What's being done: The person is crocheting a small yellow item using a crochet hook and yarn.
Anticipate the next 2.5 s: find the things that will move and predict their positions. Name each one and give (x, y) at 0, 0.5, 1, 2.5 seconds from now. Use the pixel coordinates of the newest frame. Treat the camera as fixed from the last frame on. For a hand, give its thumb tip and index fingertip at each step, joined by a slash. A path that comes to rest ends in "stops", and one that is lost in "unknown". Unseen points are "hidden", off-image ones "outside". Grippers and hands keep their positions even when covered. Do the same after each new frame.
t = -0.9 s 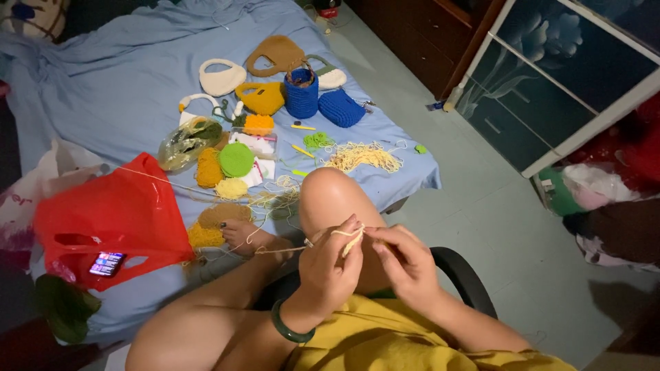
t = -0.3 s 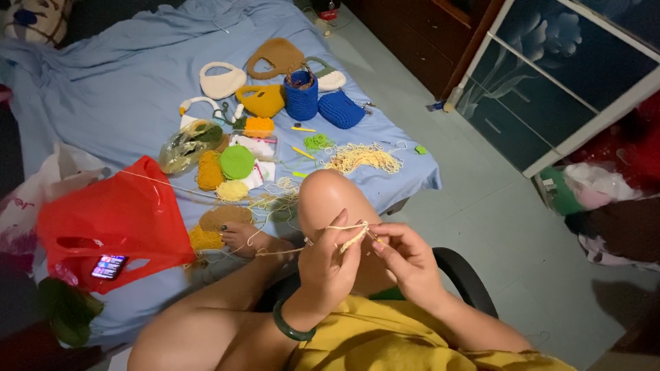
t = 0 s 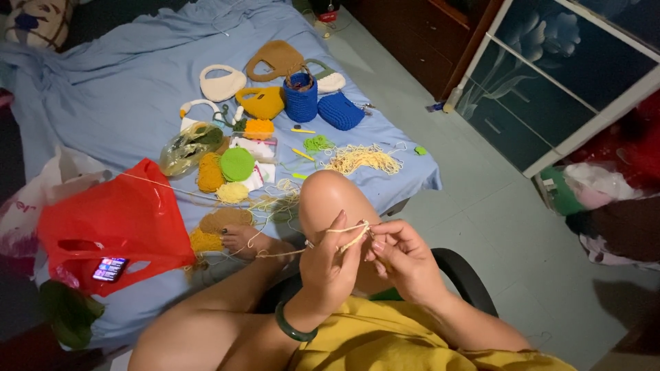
small pale yellow crochet piece: (355, 239) (349, 235) (336, 233) (342, 236)
left hand: (359, 240)/(349, 219) (355, 236)/(333, 200) (345, 237)/(331, 197) (350, 237)/(336, 197)
right hand: (376, 243)/(371, 233) (381, 242)/(369, 231) (374, 247)/(357, 231) (373, 251)/(362, 234)

